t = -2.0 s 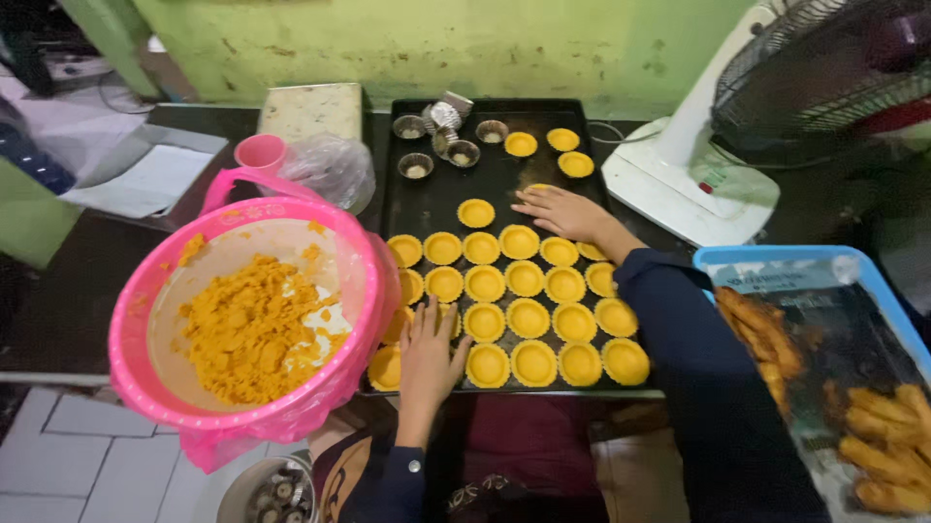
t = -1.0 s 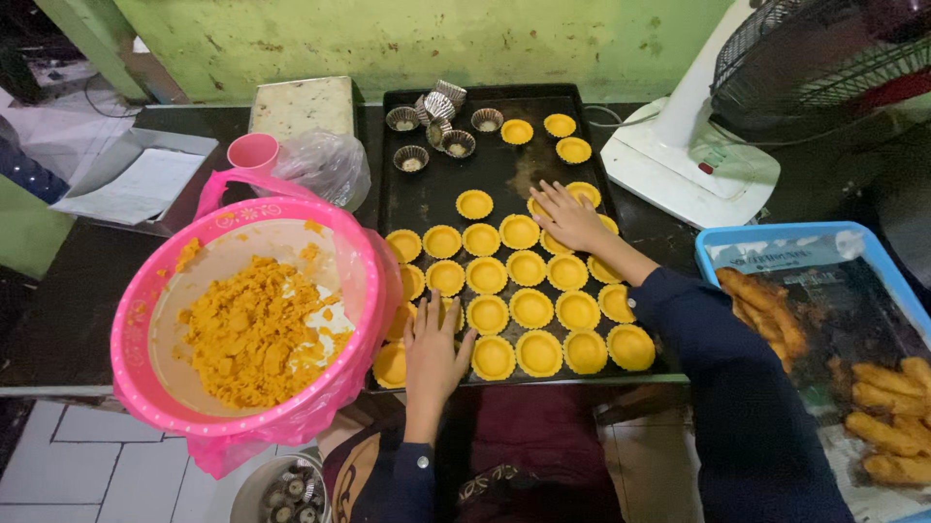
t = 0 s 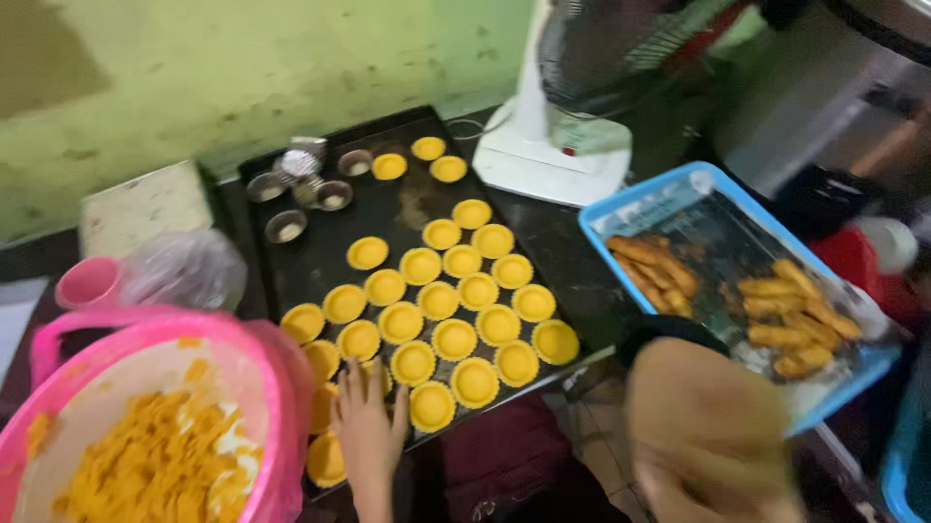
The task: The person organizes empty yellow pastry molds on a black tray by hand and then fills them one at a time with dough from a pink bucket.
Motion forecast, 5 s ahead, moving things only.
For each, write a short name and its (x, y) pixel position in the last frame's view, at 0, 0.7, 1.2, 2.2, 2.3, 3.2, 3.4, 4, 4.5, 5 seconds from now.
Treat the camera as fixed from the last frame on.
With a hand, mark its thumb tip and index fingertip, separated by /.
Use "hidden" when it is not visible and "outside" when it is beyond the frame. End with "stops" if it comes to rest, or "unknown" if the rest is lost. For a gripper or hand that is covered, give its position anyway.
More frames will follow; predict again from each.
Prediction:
right hand: (595, 302)/(593, 294) (476, 260)/(480, 231) (455, 251)/(450, 233) (416, 314)/(406, 279) (418, 319)/(409, 282) (413, 295)/(403, 261) (420, 292)/(404, 296) (446, 379)/(439, 395) (508, 298)/(472, 282) (374, 181)/(396, 169)

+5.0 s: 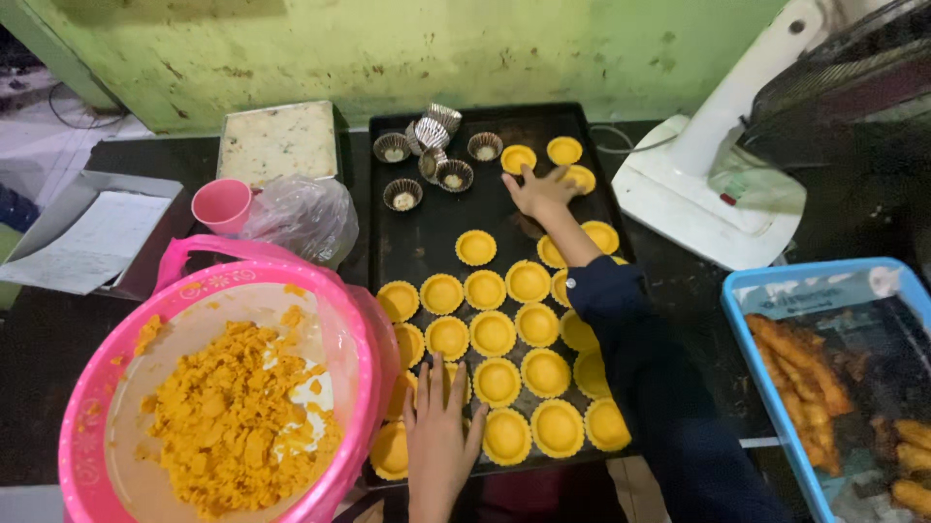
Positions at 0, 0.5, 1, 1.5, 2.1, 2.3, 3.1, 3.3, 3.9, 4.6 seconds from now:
yellow dough-lined tart mold: (518, 160) (478, 207) (444, 226) (435, 252) stops
yellow dough-lined tart mold: (577, 180) (522, 208) (505, 217) (506, 219) (519, 244) stops
yellow dough-lined tart mold: (564, 150) (564, 150) (564, 150) (564, 150) (564, 150) (564, 150) (547, 166) (538, 172) (389, 259) (391, 263)
right hand: (502, 177)/(525, 168) (459, 220)/(465, 219) (418, 248)/(427, 233) (447, 238)/(443, 235) (451, 271)/(441, 244) (433, 276)/(426, 240) (530, 182)/(527, 162) (533, 183)/(533, 164) (382, 277)/(382, 281) (393, 255)/(399, 216)

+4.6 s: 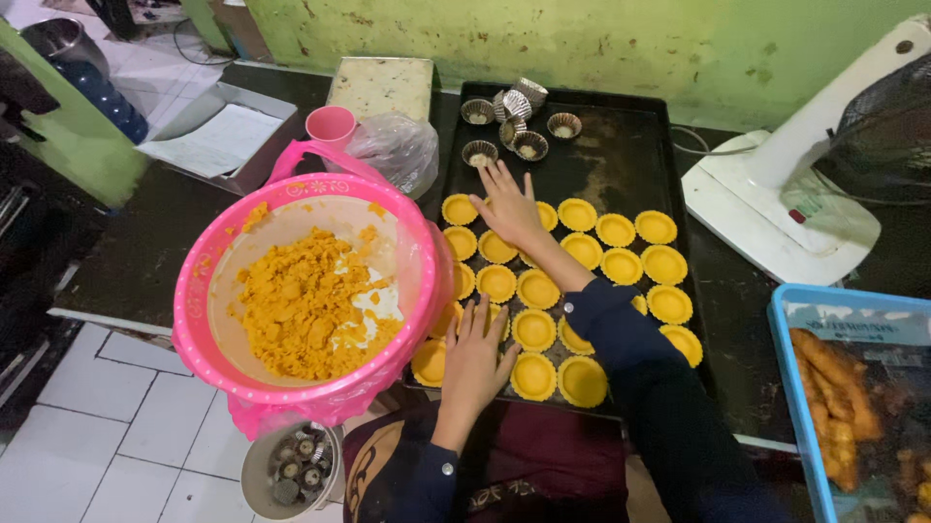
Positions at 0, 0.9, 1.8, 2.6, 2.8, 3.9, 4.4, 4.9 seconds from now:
fluted metal tart mold: (529, 145) (538, 147) (323, 337) (222, 299) (222, 296) (217, 295) (208, 301) (206, 300)
left hand: (519, 349)/(506, 315) (521, 353)/(506, 315) (332, 372)/(285, 309) (252, 300)/(211, 261) (249, 299)/(208, 261) (245, 296)/(206, 270) (231, 300)/(194, 276) (230, 298)/(191, 276)
right hand: (465, 198)/(476, 168) (534, 165)/(537, 163) (360, 371)/(350, 362) (295, 357)/(300, 346) (283, 348)/(293, 338) (319, 322)/(300, 335) (250, 350)/(261, 345) (270, 376)/(283, 372)

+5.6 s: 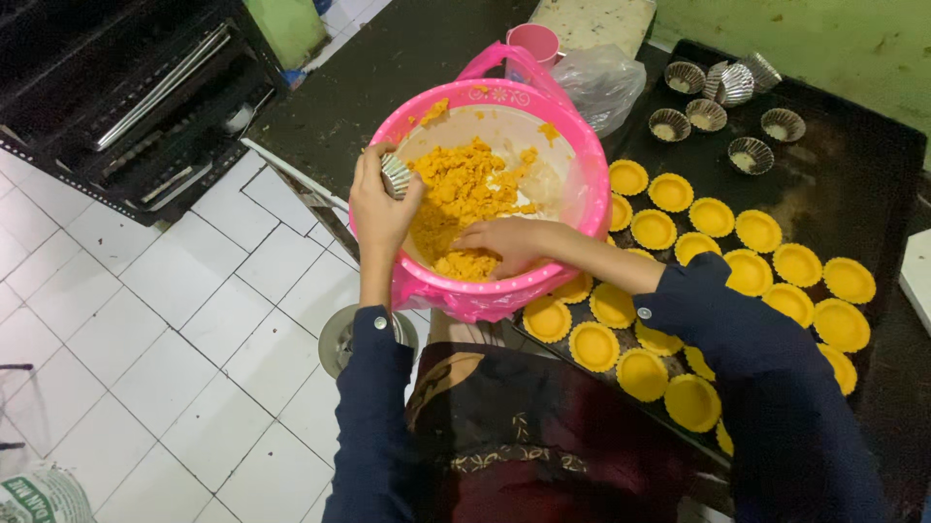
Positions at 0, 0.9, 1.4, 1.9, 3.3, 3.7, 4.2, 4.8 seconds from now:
fluted metal tart mold: (394, 174) (385, 171) (391, 174) (392, 173) (472, 172) (458, 155) (465, 144) (451, 142)
lump of yellow dough: hidden (495, 221) (493, 214) hidden (507, 155) (462, 149) (465, 148) (450, 139)
left hand: (421, 186)/(397, 157) (412, 180)/(377, 155) (414, 181)/(382, 150) (416, 180)/(390, 148) (468, 140)/(475, 161) (440, 126)/(447, 135) (477, 119)/(476, 115) (455, 126)/(456, 121)
right hand: (495, 289)/(454, 254) (473, 214)/(465, 205) (474, 198)/(474, 205) (472, 237)/(447, 227) (516, 95)/(509, 146) (450, 166)/(447, 138) (460, 153)/(456, 141) (494, 117)/(488, 104)

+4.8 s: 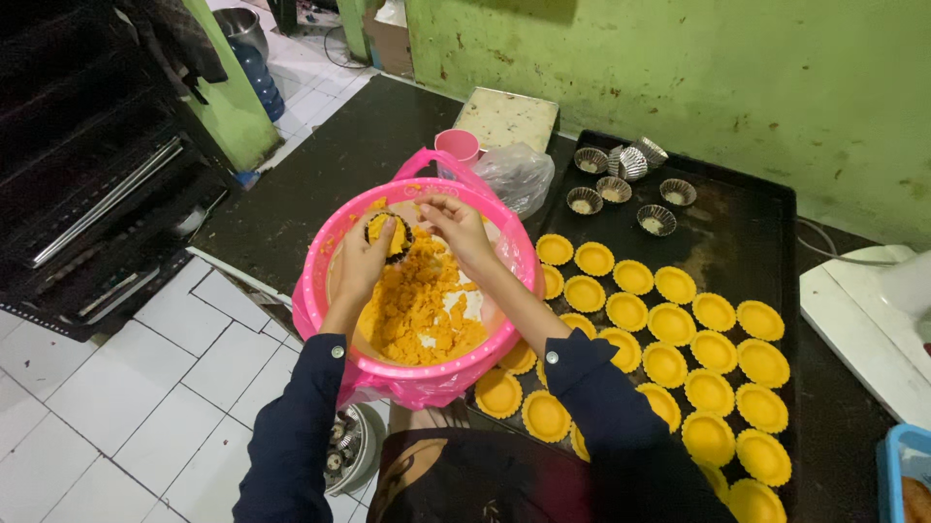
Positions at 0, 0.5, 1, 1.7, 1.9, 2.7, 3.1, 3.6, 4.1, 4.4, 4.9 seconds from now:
fluted metal tart mold: (387, 235) (394, 239) (405, 242) (411, 243) (411, 237) (416, 251) stops
lump of yellow dough: (386, 232) (395, 239) (405, 239) (411, 240) (411, 234) (416, 251) stops
left hand: (388, 221)/(390, 216) (398, 213)/(399, 213) (392, 218)/(409, 212) (408, 239)/(404, 231) (412, 242)/(392, 223) (410, 244)/(407, 232) (407, 244)/(405, 232) (416, 243)/(407, 231) (408, 246)/(407, 231) (409, 250)/(406, 223) (404, 249)/(401, 213)
right hand: (421, 211)/(416, 200) (417, 222)/(412, 209) (389, 260)/(402, 251) (404, 239)/(411, 231) (409, 229)/(421, 230) (408, 242)/(418, 240) (407, 249)/(416, 234) (407, 250)/(412, 234) (408, 247)/(412, 231) (414, 241)/(420, 229) (414, 239)/(423, 232)

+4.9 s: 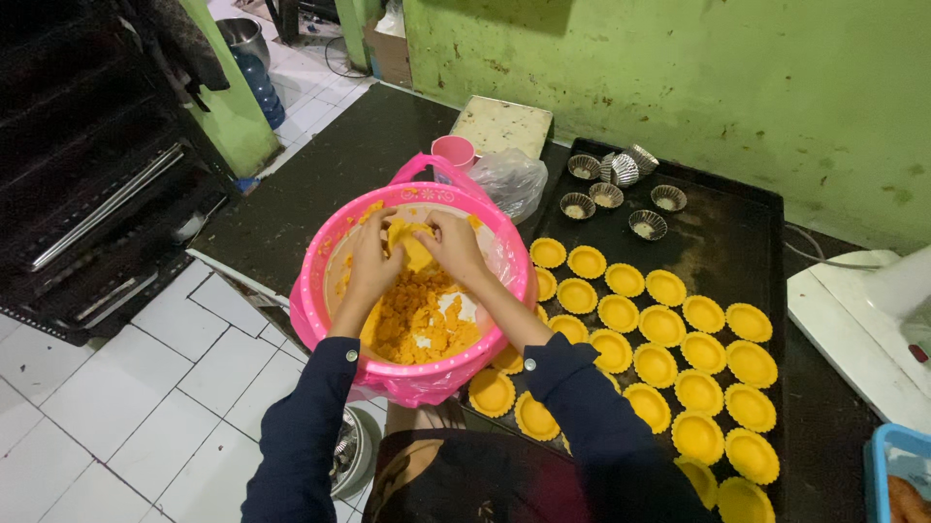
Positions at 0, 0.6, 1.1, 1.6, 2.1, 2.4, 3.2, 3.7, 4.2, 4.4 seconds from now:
fluted metal tart mold: (412, 245) (412, 244) (412, 242) (414, 250) (413, 250) (404, 243) (409, 283) (400, 251) stops
lump of yellow dough: (412, 245) (412, 244) (412, 242) (414, 250) (413, 250) (404, 243) (409, 283) (400, 251) stops
left hand: (400, 249)/(397, 214) (399, 245)/(394, 205) (398, 244)/(392, 204) (400, 247)/(397, 206) (414, 255)/(402, 209) (415, 242)/(411, 221) (424, 283)/(427, 279) (385, 227)/(395, 236) (392, 228)/(400, 251) (390, 229)/(392, 234)
right hand: (410, 239)/(418, 232) (403, 248)/(413, 228) (401, 245)/(411, 221) (400, 253)/(406, 233) (400, 247)/(407, 232) (387, 255)/(396, 213) (409, 256)/(404, 251) (415, 238)/(406, 222) (413, 240)/(412, 238) (435, 212)/(426, 227)

